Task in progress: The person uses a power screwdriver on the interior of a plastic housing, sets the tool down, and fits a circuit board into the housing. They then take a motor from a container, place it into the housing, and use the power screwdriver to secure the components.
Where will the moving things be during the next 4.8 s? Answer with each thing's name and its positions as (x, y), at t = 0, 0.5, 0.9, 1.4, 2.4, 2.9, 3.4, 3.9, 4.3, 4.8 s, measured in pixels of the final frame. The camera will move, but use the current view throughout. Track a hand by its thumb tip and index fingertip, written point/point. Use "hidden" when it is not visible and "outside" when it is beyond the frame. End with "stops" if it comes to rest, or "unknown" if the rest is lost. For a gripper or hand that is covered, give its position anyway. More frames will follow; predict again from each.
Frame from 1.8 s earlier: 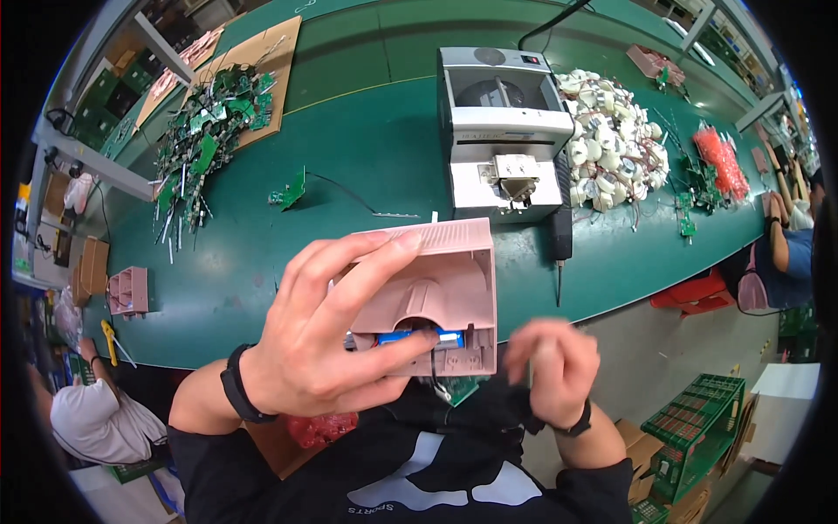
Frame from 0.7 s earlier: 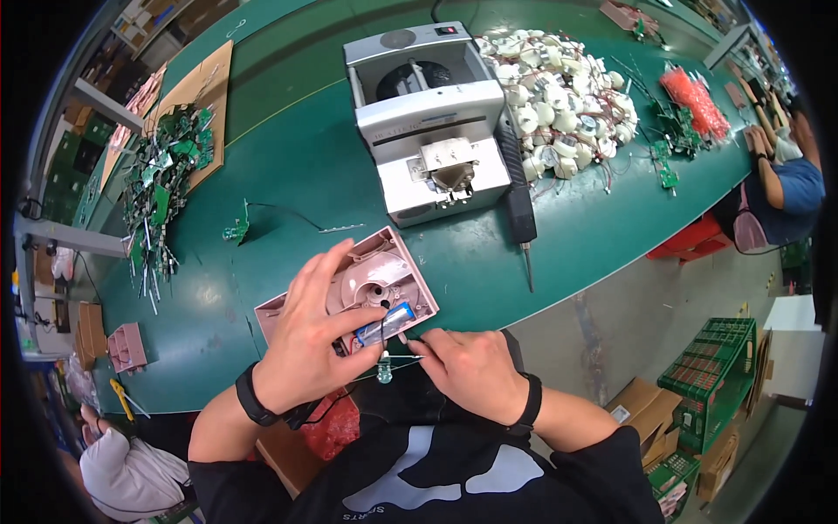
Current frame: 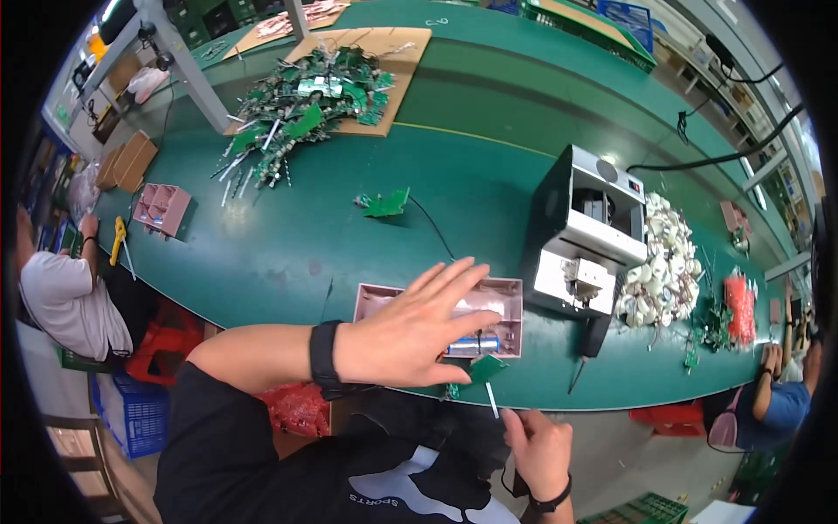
pink plastic housing with battery: (382, 304) (382, 304) (382, 304) (382, 304) (385, 287) (387, 284) (387, 276) (371, 286) (355, 372) (374, 329)
green circuit board with cable: (385, 204) (380, 179) (398, 234) (508, 460) (417, 451) (388, 414) (383, 388) (377, 373) (334, 467) (360, 404)
left hand: (456, 360)/(488, 312) (391, 215)/(383, 167) (417, 273)/(401, 207) (383, 366)/(424, 281) (374, 329)/(394, 258) (373, 332)/(390, 278) (363, 330)/(376, 303) (349, 340)/(362, 320) (325, 412)/(342, 407) (341, 367)/(362, 356)
right hand: (506, 417)/(513, 423) (500, 416)/(503, 414) (413, 245)/(424, 239) (550, 460)/(526, 450) (449, 455)/(432, 456) (426, 414)/(426, 432) (406, 394)/(402, 391) (442, 396)/(433, 369) (416, 354)/(404, 321) (369, 398)/(370, 386)

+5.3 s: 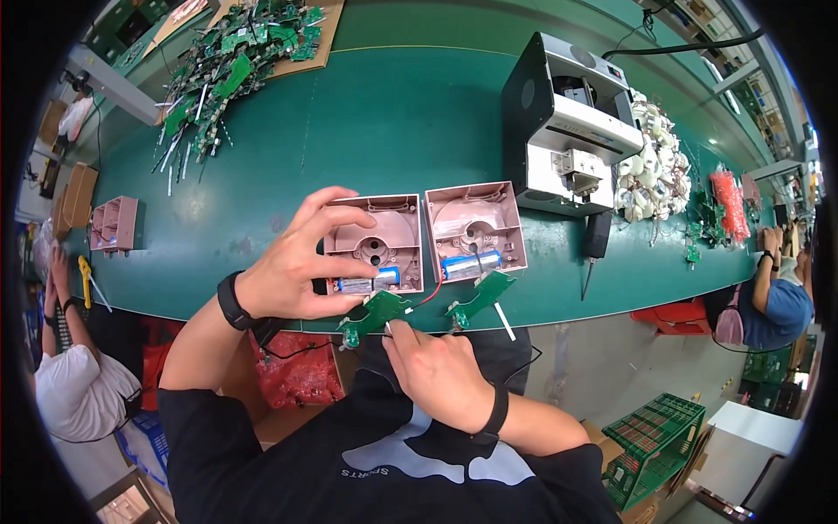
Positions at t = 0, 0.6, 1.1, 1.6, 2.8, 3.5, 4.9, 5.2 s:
small white motor with wires: hidden hidden hidden hidden hidden hidden (766, 151) (735, 152)
left hand: (348, 293)/(369, 273) (345, 287)/(366, 265) (337, 292)/(356, 258) (439, 449)/(474, 412) (448, 444)/(479, 410) (454, 443)/(486, 410) (450, 447)/(477, 418) (466, 450)/(496, 427)
right hand: (388, 347)/(398, 335) (552, 301)/(551, 290) (623, 226)/(636, 189) (652, 207)/(656, 190) (748, 170)/(740, 164) (658, 230)/(672, 215) (766, 147)/(766, 127) (732, 149)/(735, 128)

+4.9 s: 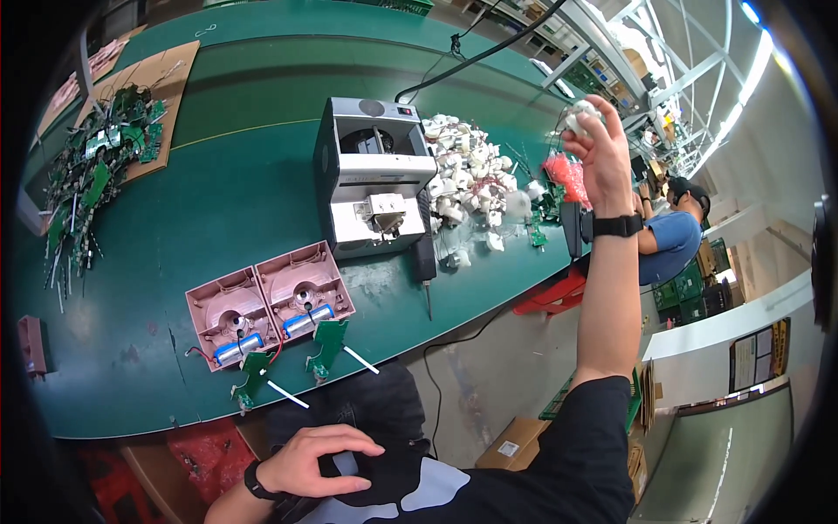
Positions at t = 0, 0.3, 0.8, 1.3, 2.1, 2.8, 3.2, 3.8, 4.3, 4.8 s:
small white motor with wires: (580, 121) (547, 135) (565, 144) hidden hidden hidden (465, 382) (394, 406) (379, 395) (374, 395)
small white motor with wires: (495, 242) (495, 242) (495, 242) (495, 242) (492, 253) (550, 180) (378, 415) (367, 430) (362, 423) (364, 437)
left hand: (369, 486)/(378, 453) (386, 484)/(401, 455) (396, 475)/(411, 446) (392, 473)/(406, 445) (380, 469)/(394, 444) (367, 451)/(391, 423) (381, 376)/(415, 380) (372, 394)/(403, 385) (364, 383)/(388, 369) (369, 392)/(397, 382)
right hand: (577, 117)/(577, 99) (541, 134)/(544, 114) (562, 131)/(558, 118) (502, 147)/(500, 137) (491, 265)/(503, 256) (539, 198)/(547, 173) (422, 401)/(420, 362) (373, 419)/(377, 394) (403, 406)/(398, 393) (383, 420)/(384, 416)

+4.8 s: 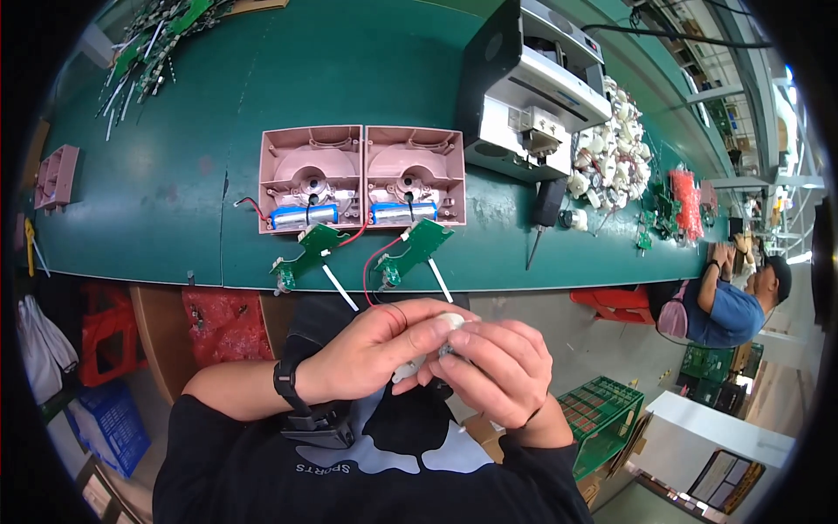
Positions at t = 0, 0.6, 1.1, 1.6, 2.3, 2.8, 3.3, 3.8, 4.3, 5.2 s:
small white motor with wires: (449, 330) (443, 197) (412, 190) stops
small white motor with wires: (407, 368) hidden hidden hidden (345, 312) (357, 323) (354, 348) (280, 208) (304, 194) (313, 189)
left hand: (443, 323)/(473, 323) (404, 312)/(403, 266) (390, 302)/(403, 272) (380, 305)/(406, 269) (362, 345)/(370, 284) (374, 336)/(373, 298) (370, 370)/(382, 331) (277, 229)/(276, 189) (298, 216)/(300, 178) (305, 209)/(304, 183)
right hand: (440, 359)/(449, 359) (462, 227)/(469, 200) (437, 214)/(431, 189) (462, 229)/(432, 196) (476, 232)/(447, 186) (367, 325)/(363, 306) (379, 327)/(377, 310) (334, 339)/(333, 291) (311, 332)/(310, 273) (311, 345)/(309, 279)

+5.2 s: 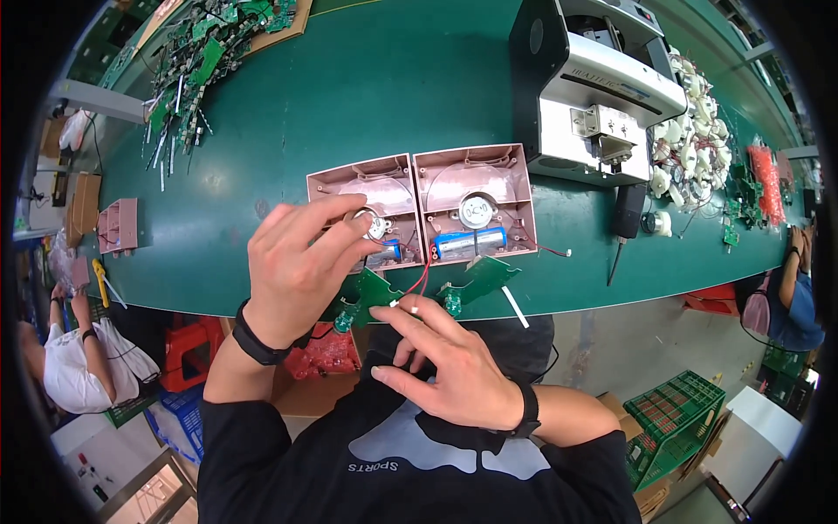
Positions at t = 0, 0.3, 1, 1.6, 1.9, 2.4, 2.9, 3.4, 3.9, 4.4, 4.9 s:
black power screwdriver: (628, 210) (628, 210) (641, 199) (748, 208) (799, 185) (764, 250) (681, 229) (658, 211) (791, 176) (720, 236) (568, 203)
left hand: (367, 243)/(360, 220) (364, 242)/(360, 220) (369, 232)/(377, 157) (360, 227)/(370, 163) (359, 229)/(370, 162) (365, 223)/(379, 157) (365, 227)/(380, 160) (365, 225)/(381, 159) (367, 223)/(381, 158) (371, 217)/(383, 154) (374, 226)/(386, 158)
right hand: (382, 374)/(377, 312) (386, 375)/(382, 316) (632, 193)/(667, 163) (752, 176)/(758, 143) unknown

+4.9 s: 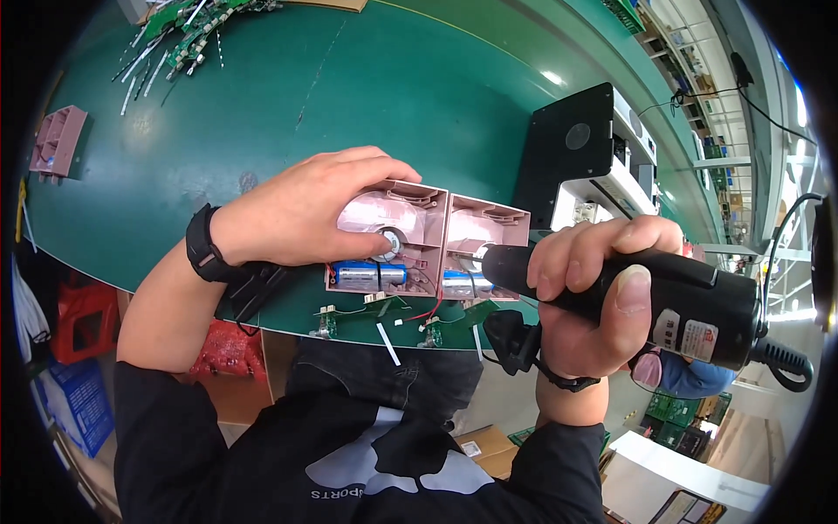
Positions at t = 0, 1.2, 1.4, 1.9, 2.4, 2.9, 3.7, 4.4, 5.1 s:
black power screwdriver: (628, 291) (701, 289) (685, 358) (593, 272) (565, 275) (657, 283) (700, 288) (472, 251) (691, 357)
left hand: (375, 244)/(413, 182) (379, 241)/(409, 182) (380, 242)/(412, 179) (378, 255)/(420, 180) (382, 253)/(417, 183) (379, 247)/(414, 185) (382, 182)/(387, 180) (406, 186)/(412, 181) (387, 194)/(398, 180)
right hand: (631, 284)/(636, 225) (746, 274)/(728, 249) (757, 384)/(747, 307) (605, 267)/(577, 189) (556, 270)/(561, 203) (578, 260)/(589, 210) (745, 266)/(722, 250) (451, 328)/(511, 162) (740, 370)/(732, 326)

